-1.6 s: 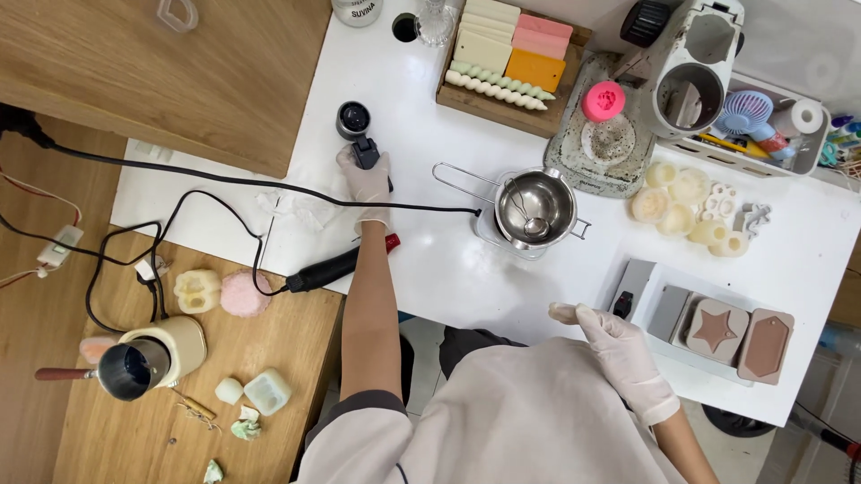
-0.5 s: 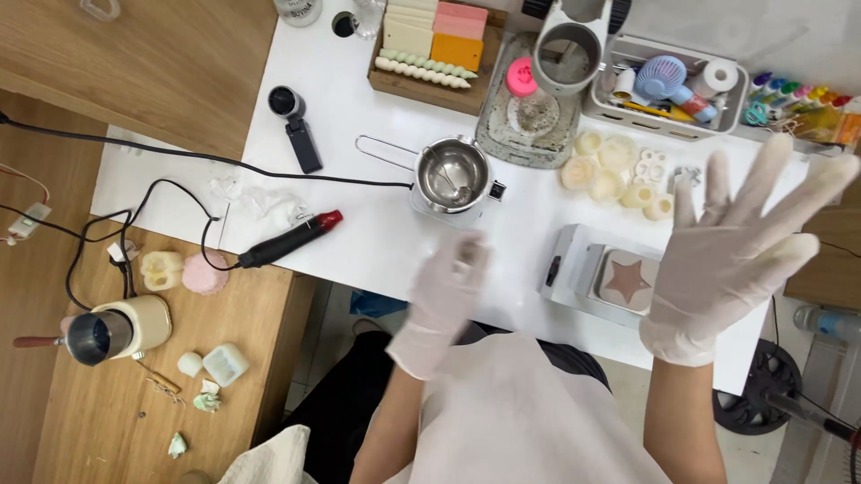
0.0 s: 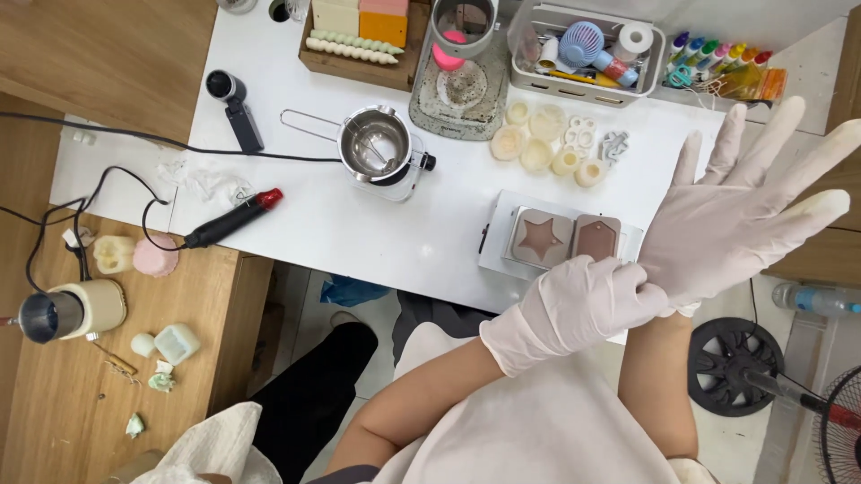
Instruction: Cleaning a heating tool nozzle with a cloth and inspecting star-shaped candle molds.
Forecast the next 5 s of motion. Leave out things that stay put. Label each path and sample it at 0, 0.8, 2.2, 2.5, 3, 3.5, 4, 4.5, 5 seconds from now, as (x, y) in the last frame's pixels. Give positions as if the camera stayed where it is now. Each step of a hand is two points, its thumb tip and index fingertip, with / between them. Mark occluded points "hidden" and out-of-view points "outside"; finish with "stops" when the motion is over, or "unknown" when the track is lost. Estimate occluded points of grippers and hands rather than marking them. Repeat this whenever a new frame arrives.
steel melting pot with wire handle: (374, 144) (374, 144) (374, 144) (366, 150) (355, 148) (351, 134) (341, 132) stops
rectangular mold with brown hexagonal tag: (595, 241) (595, 241) (595, 241) (595, 241) (595, 241) (595, 241) (595, 241) (567, 226) (588, 243)
left hand: (652, 306)/(636, 299) (665, 331)/(643, 321) (286, 154)/(284, 105) (306, 157)/(314, 122) (301, 205)/(293, 162) (340, 180)/(333, 146) (439, 256)/(436, 233) (444, 250)/(439, 227) (425, 245)/(422, 224)
right hand: (818, 232)/(832, 150) outside/(784, 163) (644, 212)/(606, 216) (578, 210)/(545, 215) (678, 261)/(653, 245) (716, 240)/(697, 228) (608, 257)/(592, 263) (583, 264)/(574, 271) (608, 279)/(604, 283)

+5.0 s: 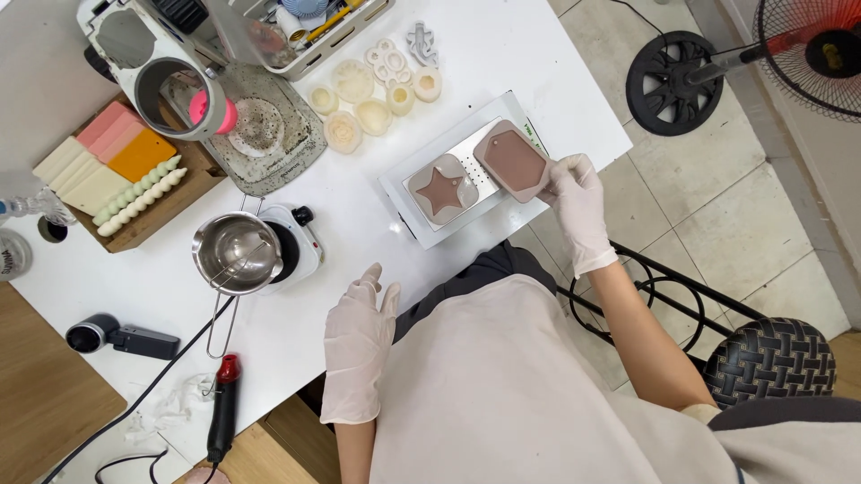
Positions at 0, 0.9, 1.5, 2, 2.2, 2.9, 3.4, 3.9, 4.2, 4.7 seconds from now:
rectangular mold with brown hexagonal tag: (514, 160) (382, 212) (377, 217) (381, 214) (381, 219) (380, 200) (396, 189) (516, 142) (505, 146) (505, 163)
gray square mold with brown star: (443, 190) (443, 190) (443, 190) (443, 190) (443, 190) (443, 190) (443, 190) (443, 190) (444, 185) (416, 200)
left hand: (393, 285)/(374, 269) (331, 208)/(344, 178) (313, 211)/(336, 181) (311, 212)/(334, 186) (308, 211)/(334, 182) (315, 214)/(349, 189) (313, 208)/(361, 178) (462, 222)/(409, 161) (458, 220)/(413, 163) (439, 217)/(401, 181)
right hand: (555, 167)/(555, 172) (444, 146)/(441, 155) (439, 157)/(443, 162) (439, 154)/(441, 163) (442, 156)/(444, 166) (442, 161)/(434, 162) (461, 150)/(450, 148) (560, 152)/(553, 151) (548, 164)/(544, 165) (454, 185)/(448, 162)

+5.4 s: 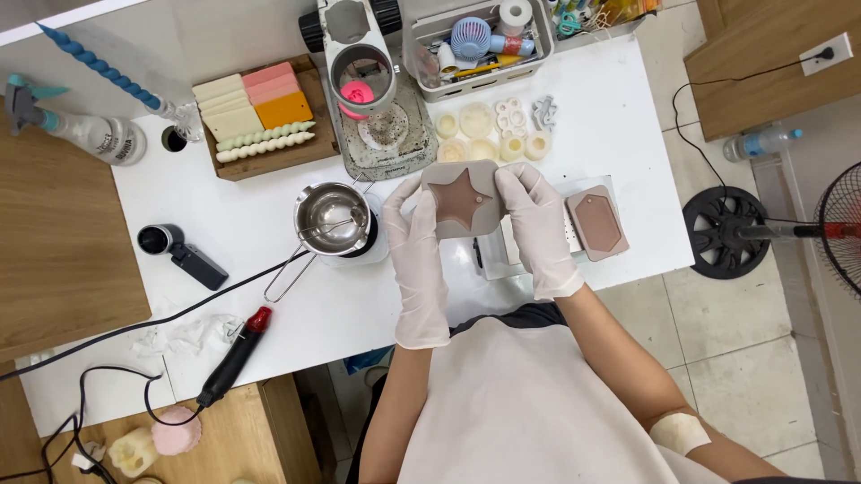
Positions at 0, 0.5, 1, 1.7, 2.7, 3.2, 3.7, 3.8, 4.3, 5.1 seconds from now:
gray square mold with brown star: (460, 199) (435, 212) (442, 209) (445, 205) (444, 231) (440, 237) (422, 243) (418, 244) (431, 246) (388, 250)
left hand: (426, 198)/(418, 182) (437, 203)/(433, 213) (442, 205)/(442, 215) (431, 206)/(430, 215) (397, 202)/(437, 190) (404, 199)/(429, 185) (405, 196)/(434, 182) (405, 193)/(442, 182) (452, 211)/(452, 202) (410, 221)/(415, 218)
right hand: (502, 176)/(490, 181) (496, 164)/(490, 176) (505, 155)/(497, 167) (508, 150)/(504, 166) (492, 189)/(496, 208) (503, 181)/(505, 208) (509, 179)/(508, 202) (510, 179)/(506, 200) (509, 174)/(511, 192) (484, 192)/(493, 212)

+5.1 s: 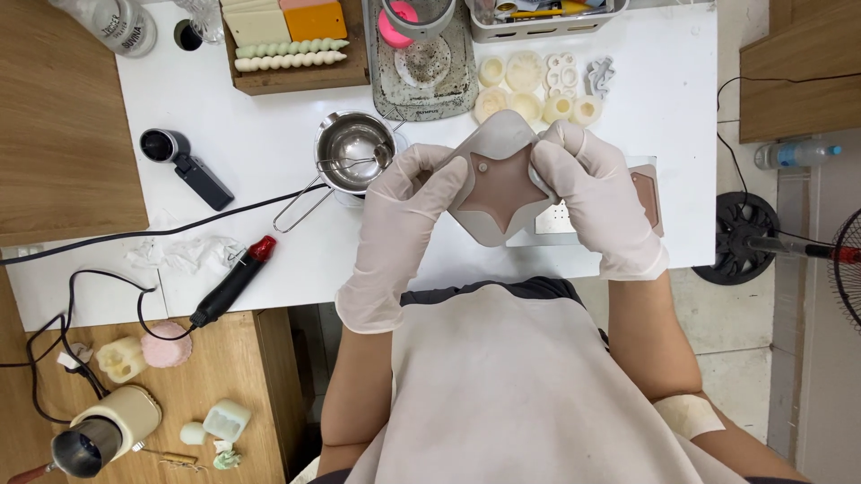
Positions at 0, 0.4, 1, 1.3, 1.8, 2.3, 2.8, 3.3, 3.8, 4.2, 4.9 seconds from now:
gray square mold with brown star: (500, 181) (505, 189) (520, 195) (523, 197) (529, 204) (505, 177) (507, 185) (518, 194) (519, 226) (499, 172) (501, 191)
left hand: (458, 169)/(461, 167) (460, 175)/(463, 178) (465, 182)/(465, 183) (465, 185)/(464, 188) (482, 198)/(473, 204) (463, 159)/(462, 161) (465, 169)/(468, 170) (469, 177)/(469, 180) (509, 195)/(508, 190) (462, 158)/(463, 155) (463, 178)/(461, 173)
right hand: (542, 151)/(547, 175) (554, 151)/(556, 174) (576, 152)/(572, 172) (581, 151)/(574, 169) (579, 159)/(582, 179) (562, 139)/(550, 151) (540, 155)/(544, 176) (561, 151)/(560, 171) (532, 178)/(543, 195) (534, 154)/(515, 152) (535, 159)/(545, 180)

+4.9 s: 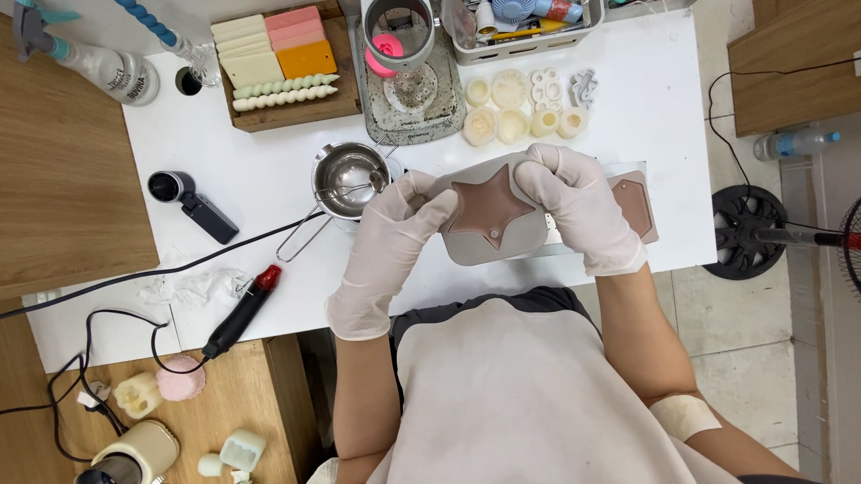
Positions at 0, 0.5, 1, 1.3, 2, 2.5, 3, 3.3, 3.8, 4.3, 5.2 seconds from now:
gray square mold with brown star: (490, 208) (498, 213) (507, 214) (523, 216) (500, 182) (557, 202) (610, 221) (596, 230) (523, 250) (481, 200) (479, 213)
left hand: (451, 199)/(450, 194) (452, 204)/(452, 200) (457, 208)/(458, 202) (468, 198)/(465, 201) (464, 181)/(465, 184) (511, 211)/(513, 208) (564, 236)/(559, 232) (553, 248)/(550, 247) (486, 221)/(484, 230) (446, 200)/(450, 199) (434, 214)/(433, 231)
right hand: (521, 175)/(532, 194) (537, 174)/(551, 195) (546, 169)/(547, 179) (546, 159)/(542, 168) (538, 144)/(521, 150) (603, 142)/(585, 153) (666, 157)/(630, 153) (645, 164)/(618, 156) (532, 178)/(540, 208) (519, 161)/(504, 174) (518, 163)/(504, 177)

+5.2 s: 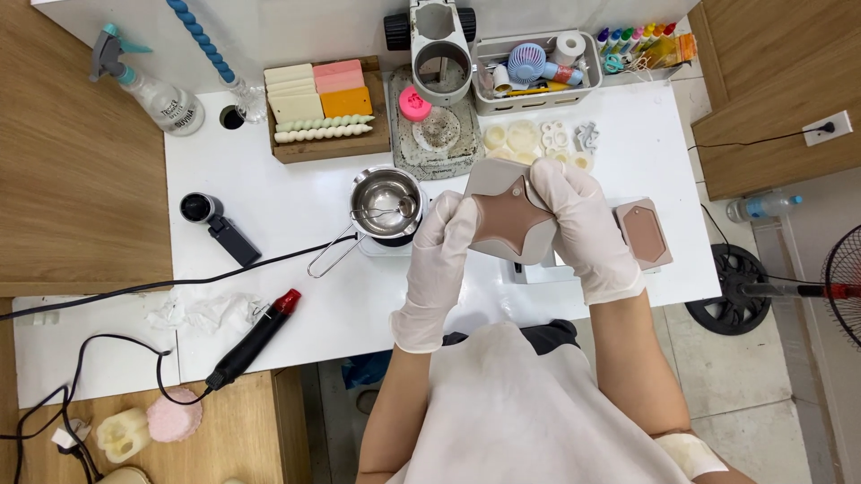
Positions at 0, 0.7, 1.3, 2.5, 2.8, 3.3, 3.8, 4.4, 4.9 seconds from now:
gray square mold with brown star: (510, 214) (511, 222) (522, 227) (516, 197) (519, 203) (515, 198) (511, 230) (489, 212) (483, 208)
left hand: (471, 211)/(467, 231) (470, 220)/(477, 226) (476, 224)/(489, 220) (475, 188)/(477, 195) (475, 191)/(479, 203) (471, 182)/(477, 191) (499, 195)/(498, 190) (459, 183)/(461, 185) (446, 182)/(446, 180)
right hand: (544, 170)/(531, 185) (555, 179)/(533, 187) (572, 183)/(543, 180) (556, 162)/(540, 175) (572, 165)/(542, 168) (556, 168)/(545, 186) (537, 176)/(537, 201) (517, 173)/(516, 192) (515, 186)/(513, 205)

